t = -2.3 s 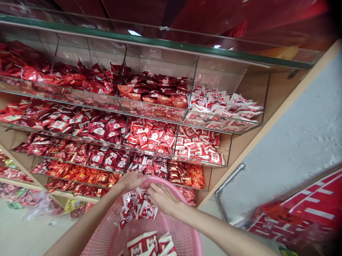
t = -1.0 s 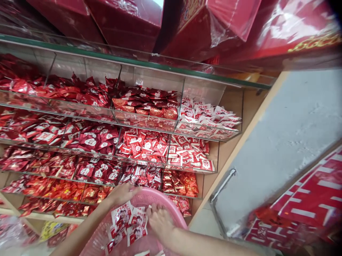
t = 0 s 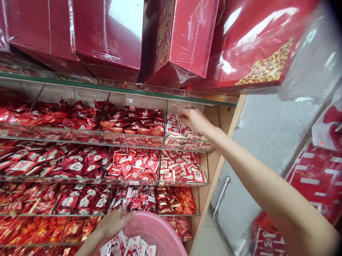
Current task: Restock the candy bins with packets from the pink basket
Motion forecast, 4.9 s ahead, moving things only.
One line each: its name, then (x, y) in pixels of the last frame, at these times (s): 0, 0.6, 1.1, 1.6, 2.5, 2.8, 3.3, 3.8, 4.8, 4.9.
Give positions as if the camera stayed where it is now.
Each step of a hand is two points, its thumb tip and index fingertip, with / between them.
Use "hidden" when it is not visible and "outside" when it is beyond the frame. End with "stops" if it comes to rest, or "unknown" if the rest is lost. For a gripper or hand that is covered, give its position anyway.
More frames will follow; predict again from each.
pink plastic basket: (142, 238) (142, 227) (143, 227) (142, 229) outside outside outside (129, 250) (141, 227) (141, 226)
red and white candy packet: hidden hidden hidden (177, 116) (174, 138) (148, 230) (134, 244) hidden hidden hidden
left hand: (134, 211)/(125, 225) (128, 211)/(120, 226) (129, 210)/(122, 225) (129, 210)/(122, 224) (133, 209)/(122, 226) (133, 211)/(123, 227) (132, 213)/(123, 228) (131, 212)/(122, 228) (125, 213)/(120, 226) (126, 212)/(120, 227)
right hand: (181, 120)/(177, 120) (173, 115)/(172, 114) (173, 121)/(173, 114) (174, 123)/(174, 118) (178, 144)/(174, 138) (154, 229)/(152, 224) (145, 242)/(140, 235) (142, 226)/(140, 220) (185, 120)/(183, 119) (185, 120)/(184, 120)

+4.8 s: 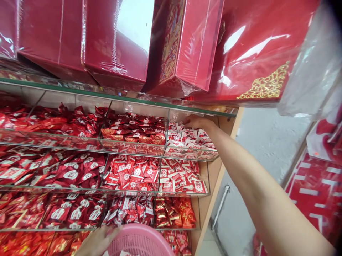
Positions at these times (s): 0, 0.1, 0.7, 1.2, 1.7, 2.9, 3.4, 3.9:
pink plastic basket: (138, 243) (137, 243) outside outside outside (139, 241) (134, 236) (135, 234)
red and white candy packet: hidden hidden (183, 127) (139, 246) (129, 254) hidden hidden hidden
left hand: (121, 227)/(115, 243) (122, 226)/(115, 243) (127, 224)/(116, 243) (130, 224)/(119, 243) (131, 224)/(120, 243) (125, 221)/(121, 232) (117, 226)/(116, 231) (119, 222)/(118, 232)
right hand: (185, 128)/(183, 127) (185, 128)/(184, 127) (187, 127)/(185, 124) (142, 242)/(144, 241) (132, 245)/(130, 250) (186, 124)/(186, 125) (186, 129)/(185, 127) (184, 125)/(182, 122)

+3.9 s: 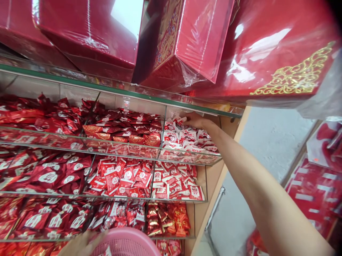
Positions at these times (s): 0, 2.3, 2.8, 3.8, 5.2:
pink plastic basket: (123, 245) outside outside outside outside
red and white candy packet: (182, 121) hidden outside outside outside
left hand: (105, 232)/(103, 242) (104, 243)/outside (104, 248)/outside (101, 251)/outside (112, 246)/outside

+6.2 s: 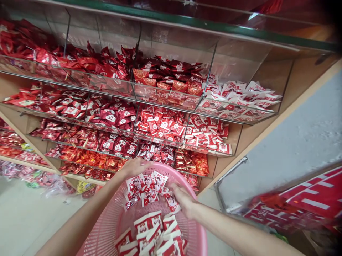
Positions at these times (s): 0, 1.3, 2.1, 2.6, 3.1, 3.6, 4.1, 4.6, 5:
pink plastic basket: (145, 215) (143, 216) (151, 196) (155, 186) (156, 181) (155, 177) (154, 178) (151, 183) (143, 208)
red and white candy packet: (172, 202) (162, 198) (165, 200) (167, 199) (165, 194) (164, 191) (162, 190) (161, 193) (162, 196)
red and white candy packet: hidden hidden hidden hidden hidden hidden (212, 72) (217, 67) (222, 98)
left hand: (153, 162)/(148, 166) (151, 162)/(144, 170) (150, 161)/(142, 171) (153, 160)/(144, 169) (148, 159)/(143, 169) (144, 159)/(141, 166) (142, 159)/(138, 167) (143, 159)/(138, 166) (147, 159)/(139, 169)
right hand: (166, 184)/(164, 188) (170, 202)/(165, 198) unknown

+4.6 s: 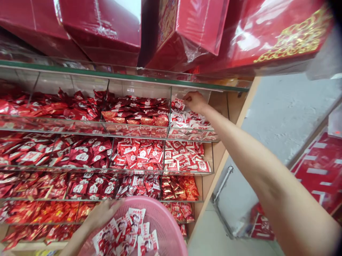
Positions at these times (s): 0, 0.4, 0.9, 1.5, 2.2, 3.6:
pink plastic basket: (135, 230) outside outside outside outside (138, 217)
red and white candy packet: (180, 102) (183, 132) (153, 233) (149, 247) (148, 248) hidden
left hand: (124, 199)/(119, 210) (128, 199)/(120, 213) (130, 201)/(121, 215) (130, 202)/(121, 215) (128, 201)/(120, 215) (117, 204)/(115, 209)
right hand: (185, 101)/(183, 100) (194, 136)/(189, 133) (163, 229)/(157, 237) (160, 244)/(153, 242) (157, 242)/(153, 237) (176, 108)/(178, 103)

